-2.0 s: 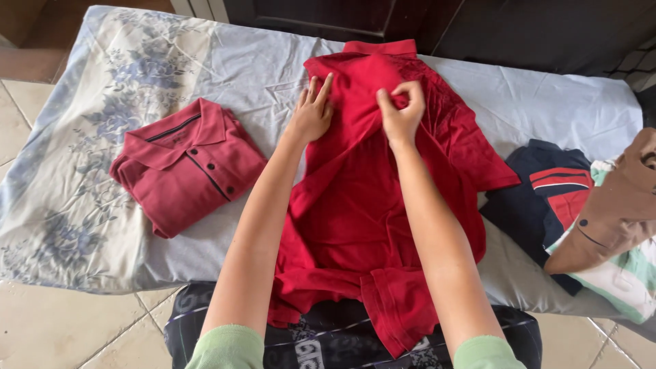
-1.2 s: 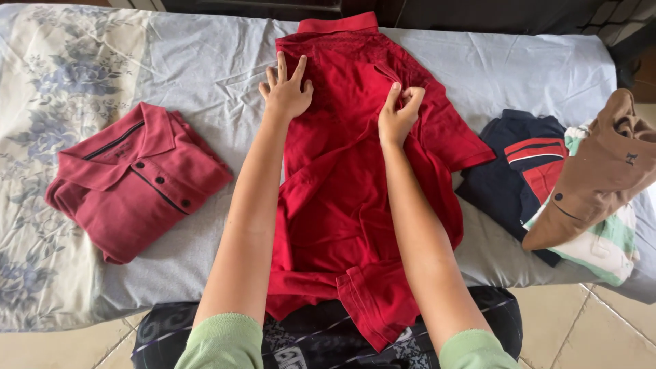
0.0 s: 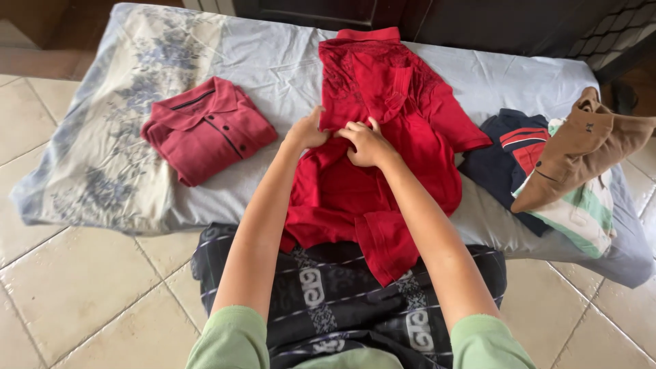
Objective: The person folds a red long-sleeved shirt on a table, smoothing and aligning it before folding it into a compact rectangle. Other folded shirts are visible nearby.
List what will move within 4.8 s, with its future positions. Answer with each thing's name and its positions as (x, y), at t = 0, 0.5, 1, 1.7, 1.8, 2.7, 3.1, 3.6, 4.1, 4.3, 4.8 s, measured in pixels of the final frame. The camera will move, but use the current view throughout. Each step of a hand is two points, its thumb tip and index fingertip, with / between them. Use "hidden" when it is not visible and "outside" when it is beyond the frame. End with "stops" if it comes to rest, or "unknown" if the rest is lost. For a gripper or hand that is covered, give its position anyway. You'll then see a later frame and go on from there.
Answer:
bright red polo shirt: (371, 149) (377, 148) (389, 143) (389, 145) (388, 143) (391, 136) (389, 138) (390, 142) (389, 147) (387, 149) (380, 151)
left hand: (330, 130)/(326, 111) (319, 158)/(333, 136) (332, 151)/(340, 136) (371, 162)/(385, 137) (378, 159)/(394, 134) (348, 150)/(344, 138) (339, 150)/(345, 137) (337, 159)/(341, 146) (357, 156)/(360, 142) (366, 147)/(365, 130) (359, 109)/(362, 94)
right hand: (350, 151)/(336, 135) (366, 186)/(361, 180) (413, 200)/(402, 191) (379, 147)/(378, 132) (389, 136)/(384, 127) (379, 166)/(378, 160) (377, 168)/(372, 158) (372, 175)/(368, 170) (398, 175)/(391, 162) (403, 175)/(397, 159) (396, 109)/(393, 93)

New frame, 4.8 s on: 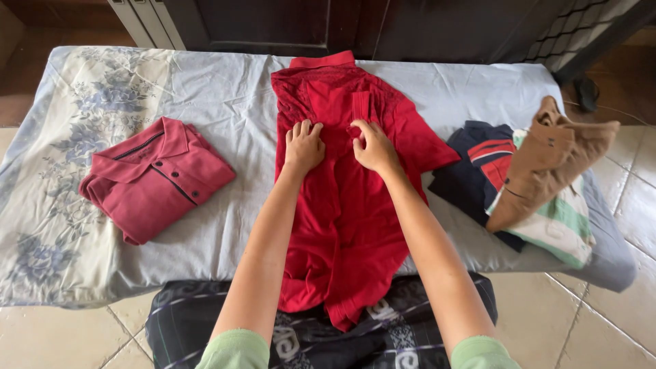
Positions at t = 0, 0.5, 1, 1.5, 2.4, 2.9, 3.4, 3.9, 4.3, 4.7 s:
left hand: (319, 142)/(321, 127) (326, 133)/(321, 115) (338, 138)/(330, 112) (339, 139)/(329, 112) (302, 120)/(302, 105) (299, 122)/(303, 110) (321, 130)/(326, 120) (326, 131)/(332, 116) (377, 129)/(377, 118) (397, 140)/(401, 123)
right hand: (355, 140)/(350, 125) (371, 116)/(374, 117) (362, 119)/(356, 117) (363, 120)/(364, 104) (310, 138)/(310, 130) (305, 149)/(307, 138) (322, 137)/(319, 136) (397, 135)/(396, 123) (399, 138)/(403, 119) (445, 107)/(435, 100)

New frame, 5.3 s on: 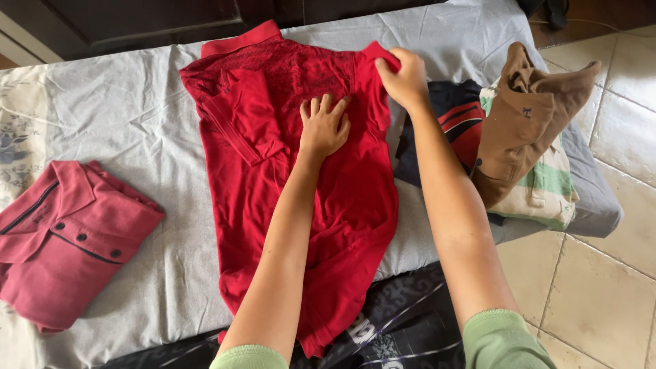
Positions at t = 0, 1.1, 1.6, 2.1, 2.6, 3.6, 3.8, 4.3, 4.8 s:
bright red polo shirt: (302, 179) (291, 187) (289, 192) (295, 191) (292, 185) (300, 193) (302, 192) (294, 185) (297, 189)
left hand: (347, 118)/(347, 99) (247, 117)/(250, 97) (229, 115)/(240, 98) (276, 120)/(275, 95) (248, 89)/(258, 69) (292, 139)/(293, 126) (288, 161)/(293, 139) (296, 194)/(299, 178) (299, 178)/(298, 159)
right hand: (379, 59)/(383, 74) (264, 134)/(256, 109) (263, 134)/(250, 107) (316, 107)/(306, 98) (310, 110)/(302, 106) (311, 127)/(306, 120) (319, 164)/(318, 145) (320, 178)/(322, 173) (323, 215)/(307, 186)

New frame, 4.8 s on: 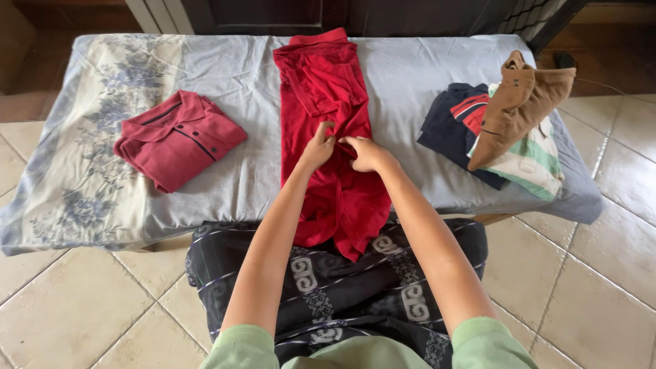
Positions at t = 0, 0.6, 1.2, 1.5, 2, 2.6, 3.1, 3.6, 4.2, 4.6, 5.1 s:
bright red polo shirt: (333, 144) (319, 151) (313, 152) (314, 140) (311, 133) (317, 130) (358, 125) (352, 139) (339, 129) (326, 121) (314, 107)
left hand: (335, 137)/(336, 124) (308, 125)/(322, 121) (313, 154)/(323, 136) (300, 122)/(300, 108) (293, 76)/(281, 62) (304, 75)/(319, 52) (366, 79)/(373, 63) (341, 117)/(346, 95) (299, 156)/(305, 131) (284, 143)/(290, 139) (259, 147)/(258, 137)
right hand: (351, 163)/(341, 141) (343, 183)/(336, 144) (318, 185)/(310, 162) (340, 142)/(334, 128) (336, 84)/(340, 69) (334, 86)/(339, 55) (387, 95)/(410, 74) (385, 109)/(399, 91) (320, 133)/(305, 133) (296, 123)/(287, 119) (280, 114)/(275, 114)

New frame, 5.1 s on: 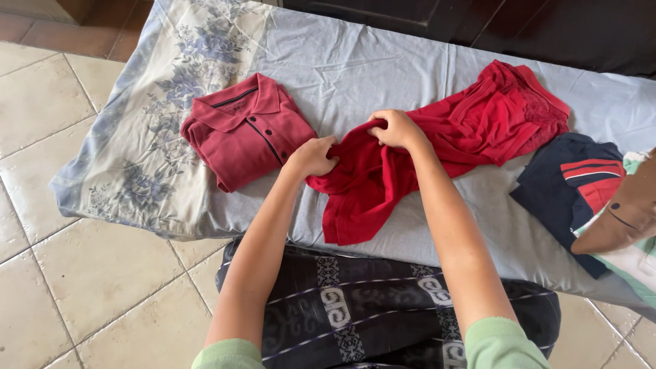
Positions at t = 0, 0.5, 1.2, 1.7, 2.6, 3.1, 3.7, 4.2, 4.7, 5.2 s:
bright red polo shirt: (425, 144) (422, 133) (436, 137) (454, 140) (454, 140) (454, 140) (454, 140) (454, 140) (440, 141) (427, 142)
folded brown shirt: (627, 213) (627, 213) (627, 213) (627, 213) (565, 161) outside (576, 184) (597, 185) stops
left hand: (337, 159)/(338, 146) (322, 124)/(332, 107) (401, 179)/(412, 167) (618, 170)/(649, 157) (548, 159)/(551, 145) (623, 157)/(632, 137) (559, 180)/(571, 167) (493, 180)/(513, 166) (347, 156)/(354, 140) (308, 170)/(329, 136)
right hand: (373, 131)/(366, 130) (373, 121)/(364, 98) (420, 173)/(414, 156) (583, 208)/(585, 190) (578, 186)/(629, 174) outside (632, 218)/(652, 204) (581, 195)/(582, 170) (414, 170)/(403, 146) (374, 167)/(351, 135)

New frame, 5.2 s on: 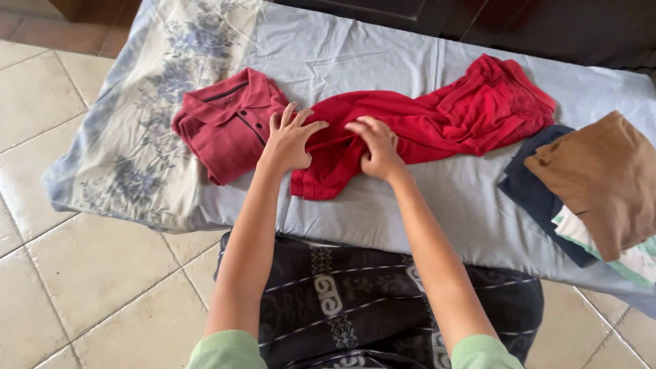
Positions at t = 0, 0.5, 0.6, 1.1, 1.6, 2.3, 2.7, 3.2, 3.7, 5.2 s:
bright red polo shirt: (415, 128) (418, 123) (414, 122) (409, 122) (409, 119) (404, 121) (403, 117) (409, 124) stops
left hand: (305, 159)/(324, 126) (304, 122)/(304, 104) (307, 121)/(305, 102) (288, 98)/(295, 91) (289, 102)/(275, 82) (274, 108)/(271, 76) (271, 111)/(271, 75) (279, 120)/(279, 86) (294, 115)/(285, 80) (267, 108)/(266, 78)
right hand: (368, 156)/(345, 125) (364, 153)/(334, 126) (358, 139)/(328, 119) (323, 102)/(321, 96) (323, 104)/(322, 88) (314, 113)/(307, 105) (293, 131)/(287, 102) (310, 123)/(306, 101) (300, 119)/(300, 110) (305, 133)/(285, 120)

